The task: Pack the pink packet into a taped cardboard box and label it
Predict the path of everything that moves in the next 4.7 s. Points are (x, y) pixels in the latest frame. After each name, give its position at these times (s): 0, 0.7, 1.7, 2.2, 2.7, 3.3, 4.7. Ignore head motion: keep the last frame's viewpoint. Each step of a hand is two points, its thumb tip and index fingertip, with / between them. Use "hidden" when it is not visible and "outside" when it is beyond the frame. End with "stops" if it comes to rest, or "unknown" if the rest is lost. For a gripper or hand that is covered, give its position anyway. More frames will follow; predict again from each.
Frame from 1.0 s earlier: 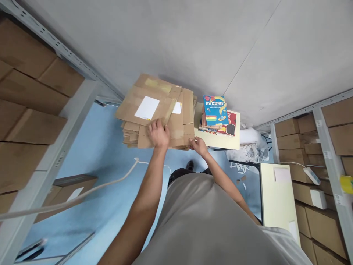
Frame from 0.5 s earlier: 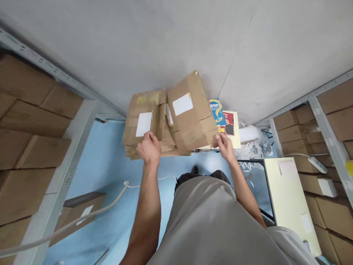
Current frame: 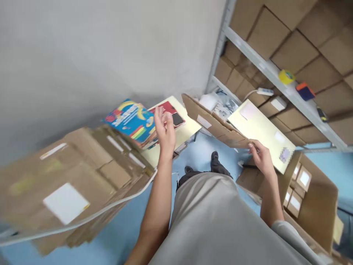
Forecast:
small brown cardboard box with white label: (215, 125) (280, 127) (284, 124) (282, 127) (283, 125) (275, 126) (270, 131)
right hand: (248, 144)/(245, 144) (293, 140)/(292, 141) (286, 135)/(283, 135) (281, 138)/(280, 136) (282, 135)/(293, 130) (278, 135)/(280, 132) (277, 138)/(273, 137)

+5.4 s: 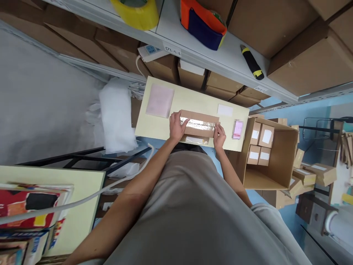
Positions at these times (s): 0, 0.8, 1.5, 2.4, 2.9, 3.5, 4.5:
small brown cardboard box with white label: (199, 126) (187, 124) (179, 124) (152, 132) stops
orange and blue tape dispenser: (203, 25) (203, 25) (203, 25) (195, 103) (199, 124) (181, 138) (203, 122)
left hand: (188, 118)/(182, 110) (186, 115)/(184, 108) (188, 116)/(184, 106) (176, 110)/(181, 107) (186, 135)/(187, 131) (166, 135)/(173, 129) (167, 110)/(165, 112)
right hand: (216, 128)/(214, 124) (213, 129)/(215, 124) (208, 109)/(212, 101) (189, 114)/(194, 108) (189, 136)/(193, 127) (181, 149)/(186, 145) (201, 126)/(210, 128)

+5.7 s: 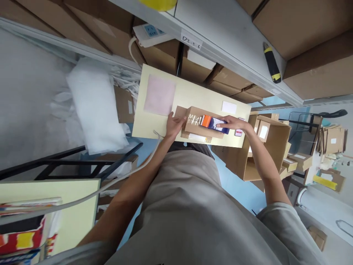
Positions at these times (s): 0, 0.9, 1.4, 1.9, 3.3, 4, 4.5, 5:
small brown cardboard box with white label: (199, 124) (225, 130) (228, 128) (227, 128) (215, 129) (198, 128) (200, 119) (202, 124)
orange and blue tape dispenser: (215, 124) (245, 135) (241, 133) (232, 129) (231, 137) stops
left hand: (187, 116)/(181, 114) (191, 116)/(188, 116) (194, 115)/(190, 118) (195, 115)/(190, 119) (177, 116)/(180, 115) unknown
right hand: (215, 128)/(218, 128) (243, 139)/(244, 138) (237, 136)/(238, 136) (227, 134)/(227, 132) (232, 130)/(222, 132) (220, 126)/(214, 128) (222, 131)/(215, 127) (218, 127)/(214, 121)

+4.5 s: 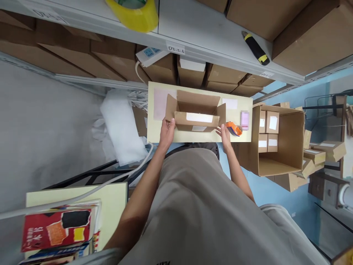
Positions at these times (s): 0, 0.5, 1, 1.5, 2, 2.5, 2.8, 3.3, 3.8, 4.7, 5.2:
small brown cardboard box with white label: (196, 113) (197, 115) (194, 118) (195, 118) (195, 115) (195, 114) (202, 115) (202, 115) (195, 116) (199, 116) (200, 114)
pink packet: (161, 103) (161, 103) (161, 103) (161, 103) (165, 103) (146, 83) (169, 87) (203, 112) (192, 113) (203, 113) (203, 113)
left hand: (173, 117)/(172, 114) (189, 122)/(189, 116) (187, 135)/(193, 131) (188, 126)/(191, 122) (168, 110)/(153, 109) (145, 100)/(139, 98) (166, 107)/(159, 105) (198, 125)/(198, 121) (176, 119)/(175, 111) (190, 131)/(178, 112) (183, 121)/(174, 99)
right hand: (222, 123)/(217, 122) (215, 118)/(211, 114) (208, 108)/(203, 108) (208, 108)/(205, 107) (205, 124)/(203, 123) (199, 119)/(197, 119) (192, 107)/(193, 96) (204, 115)/(203, 115) (204, 117)/(198, 117) (214, 129)/(223, 119) (215, 122)/(222, 114)

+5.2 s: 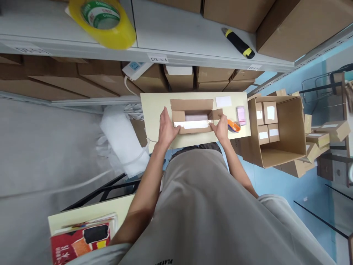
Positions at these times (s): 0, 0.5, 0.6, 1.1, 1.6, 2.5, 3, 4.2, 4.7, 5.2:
small brown cardboard box with white label: (194, 118) (194, 120) (193, 118) (193, 122) (193, 122) (197, 120) (198, 120) (181, 122) stops
orange and blue tape dispenser: (233, 126) (233, 126) (233, 126) (233, 126) (233, 126) (229, 123) (227, 114) (188, 126) (197, 118) (196, 120)
left hand: (180, 126)/(167, 106) (186, 130)/(184, 120) (184, 129)/(180, 117) (179, 124)/(178, 113) (176, 124)/(176, 120) (192, 123)/(193, 120) (199, 120)/(198, 118) (179, 118)/(177, 120) (161, 121)/(161, 123) (166, 125)/(167, 126)
right hand: (211, 122)/(217, 113) (211, 119)/(210, 116) (210, 121)/(207, 119) (208, 120)/(208, 108) (209, 118)/(207, 117) (227, 129)/(228, 126) (225, 119)/(224, 118) (190, 131)/(196, 130) (199, 123)/(210, 122) (196, 124)/(205, 124)

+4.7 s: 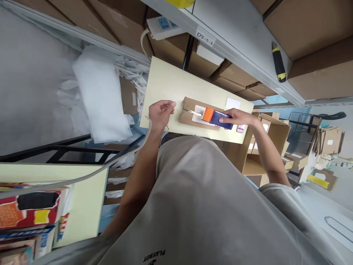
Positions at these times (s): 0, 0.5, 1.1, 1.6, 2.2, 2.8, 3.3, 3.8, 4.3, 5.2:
small brown cardboard box with white label: (200, 115) (200, 115) (203, 116) (209, 117) (210, 117) (209, 120) (206, 120) (198, 115) (198, 115) (192, 100)
orange and blue tape dispenser: (217, 118) (211, 118) (211, 119) (238, 126) (232, 126) (236, 131) (232, 127) (228, 124) stops
left hand: (174, 104)/(172, 104) (174, 108)/(174, 109) (182, 109)/(178, 108) (182, 111)/(179, 110) (184, 112)/(181, 110) (187, 112)/(185, 111) (186, 113)/(185, 113) (178, 113)/(175, 108) (187, 114)/(182, 108) (176, 117)/(167, 106)
right hand: (218, 124)/(223, 125) (210, 121)/(214, 123) (210, 122)/(214, 123) (236, 130)/(239, 131) (230, 129)/(234, 129) (238, 134)/(240, 135) unknown

